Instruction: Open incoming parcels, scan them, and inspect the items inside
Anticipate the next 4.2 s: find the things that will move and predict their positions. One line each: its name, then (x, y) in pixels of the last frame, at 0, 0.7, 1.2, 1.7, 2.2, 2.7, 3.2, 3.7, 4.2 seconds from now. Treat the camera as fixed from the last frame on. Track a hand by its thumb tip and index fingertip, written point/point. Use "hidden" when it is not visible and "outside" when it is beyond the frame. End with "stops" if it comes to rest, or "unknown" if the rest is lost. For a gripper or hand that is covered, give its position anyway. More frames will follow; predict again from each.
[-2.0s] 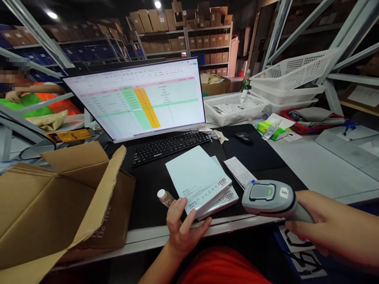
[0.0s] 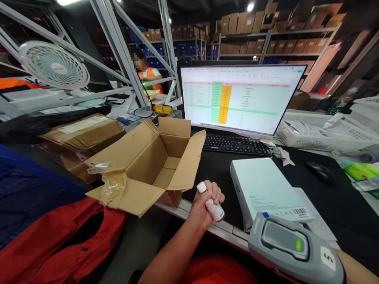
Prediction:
small bottle with white cap: (211, 203) (219, 177) stops
left hand: (212, 190)/(209, 197) (230, 172)/(225, 176) (206, 156)/(216, 159) (203, 141)/(198, 137) (208, 144)/(203, 139) (206, 145)/(203, 142) stops

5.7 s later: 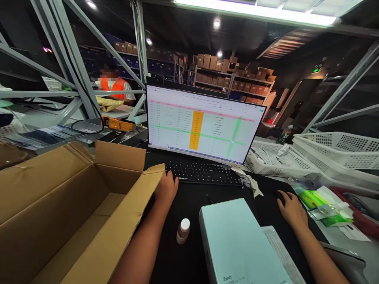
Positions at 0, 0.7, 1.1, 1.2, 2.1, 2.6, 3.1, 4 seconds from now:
left hand: (176, 177)/(172, 175) (176, 177)/(172, 175) (176, 176)/(171, 175) (176, 176)/(171, 175) (179, 175)/(174, 172) (212, 181)/(208, 167) (214, 180)/(209, 168) (215, 212)/(212, 191)
right hand: (279, 198)/(280, 191) (259, 191)/(259, 183) (230, 184)/(229, 177) (238, 184)/(237, 176) (284, 202)/(281, 193) (280, 200)/(280, 192) (280, 199)/(279, 192) (278, 205)/(266, 207)

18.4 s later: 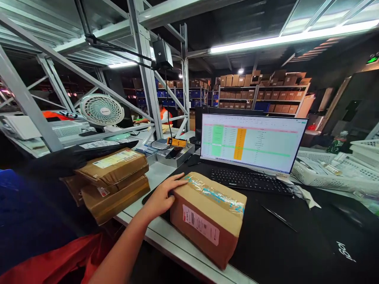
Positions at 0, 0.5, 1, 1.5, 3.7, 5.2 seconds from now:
cardboard parcel with blue-printed tape: (207, 213) (202, 208) (203, 206) (207, 211) (205, 216) (208, 223)
left hand: (172, 198)/(187, 183) (209, 216)/(210, 199) (200, 219)/(205, 200) (202, 223)/(204, 204) (207, 207)/(197, 207) (193, 215)/(189, 216)

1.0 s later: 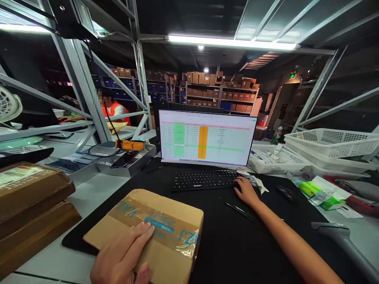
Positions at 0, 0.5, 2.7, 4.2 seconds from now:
cardboard parcel with blue-printed tape: (151, 235) (156, 242) (154, 250) (159, 256)
left hand: (146, 257)/(154, 227) (146, 264)/(153, 232) (157, 236)/(143, 239) (133, 255)/(129, 257)
right hand: (241, 188)/(243, 181) (240, 196)/(239, 193) (240, 211)/(238, 212) (174, 216)/(180, 212)

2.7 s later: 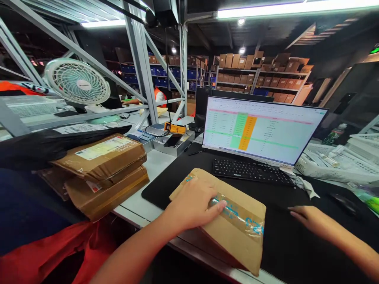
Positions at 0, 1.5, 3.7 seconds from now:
left hand: (224, 207)/(210, 207) (208, 216)/(204, 217) (217, 209)/(213, 209)
right hand: (290, 207)/(285, 208) (232, 195)/(234, 193) (235, 164)/(234, 161)

